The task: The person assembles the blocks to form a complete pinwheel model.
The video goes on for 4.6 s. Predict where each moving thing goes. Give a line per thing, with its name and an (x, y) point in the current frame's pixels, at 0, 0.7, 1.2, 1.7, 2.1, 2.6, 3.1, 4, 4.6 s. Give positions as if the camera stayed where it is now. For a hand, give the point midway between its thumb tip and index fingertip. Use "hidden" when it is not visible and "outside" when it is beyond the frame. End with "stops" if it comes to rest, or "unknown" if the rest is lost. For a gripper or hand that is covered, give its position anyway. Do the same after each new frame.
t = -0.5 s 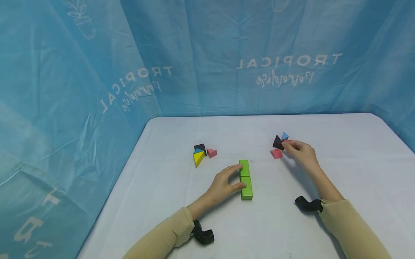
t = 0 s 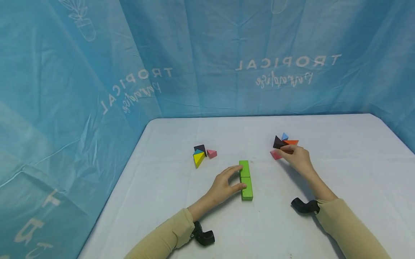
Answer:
pink triangular block: (276, 155) (275, 154) (276, 152) (277, 152) (277, 151) (259, 142) (245, 148) (243, 155) (241, 157)
right hand: (274, 150) (272, 151) (270, 151) (271, 151) (271, 151) (253, 143) (240, 149) (236, 151) (235, 156)

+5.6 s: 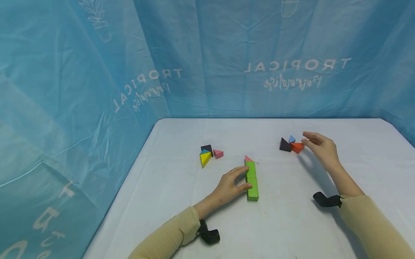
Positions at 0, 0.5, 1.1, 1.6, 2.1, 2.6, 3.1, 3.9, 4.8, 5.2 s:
orange triangular block: (298, 147) (297, 147) (297, 146) (295, 137) (278, 139) (262, 143) (259, 151) (257, 155) (253, 158) (254, 159)
right hand: (296, 136) (296, 144) (295, 142) (294, 134) (277, 137) (261, 140) (258, 149) (255, 148) (249, 155) (248, 151)

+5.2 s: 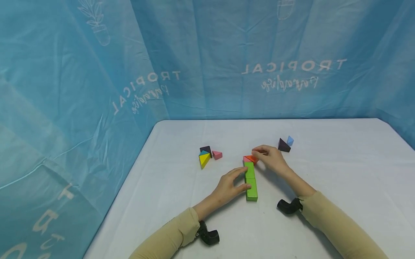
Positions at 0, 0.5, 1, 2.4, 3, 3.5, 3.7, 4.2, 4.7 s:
light blue triangular block: (290, 141) (290, 141) (290, 141) (288, 141) (289, 142) (292, 133) (286, 130) (263, 137) (249, 146)
right hand: (247, 152) (238, 150) (238, 156) (282, 137) (284, 138) (288, 129) (282, 126) (259, 133) (245, 142)

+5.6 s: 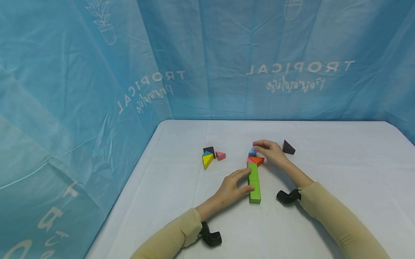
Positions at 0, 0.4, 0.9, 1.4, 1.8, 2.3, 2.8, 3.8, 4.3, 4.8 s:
right hand: (248, 146) (247, 149) (248, 151) (248, 150) (278, 125) (286, 135) (278, 143) (285, 143) stops

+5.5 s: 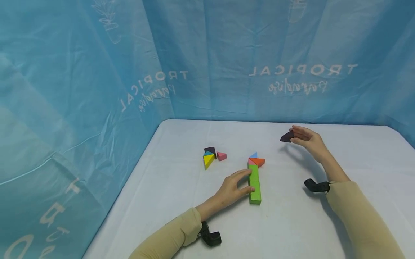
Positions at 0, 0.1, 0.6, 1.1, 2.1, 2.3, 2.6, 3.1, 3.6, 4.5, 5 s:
dark brown triangular block: (287, 137) (283, 137) (257, 141) (253, 147) (252, 151) stops
right hand: (285, 132) (280, 132) (254, 136) (249, 143) (245, 145) (246, 146) (245, 146) (252, 146) (255, 170) (251, 178) (251, 178)

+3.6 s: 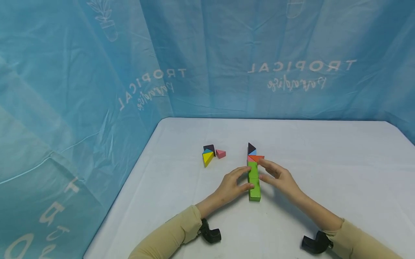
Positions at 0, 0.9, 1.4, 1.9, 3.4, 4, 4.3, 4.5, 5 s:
pink triangular block: (220, 153) (220, 153) (220, 153) (221, 154) (238, 149) stops
left hand: (248, 176) (248, 175) (219, 149) (216, 150) (234, 148) stops
right hand: (254, 167) (251, 176) stops

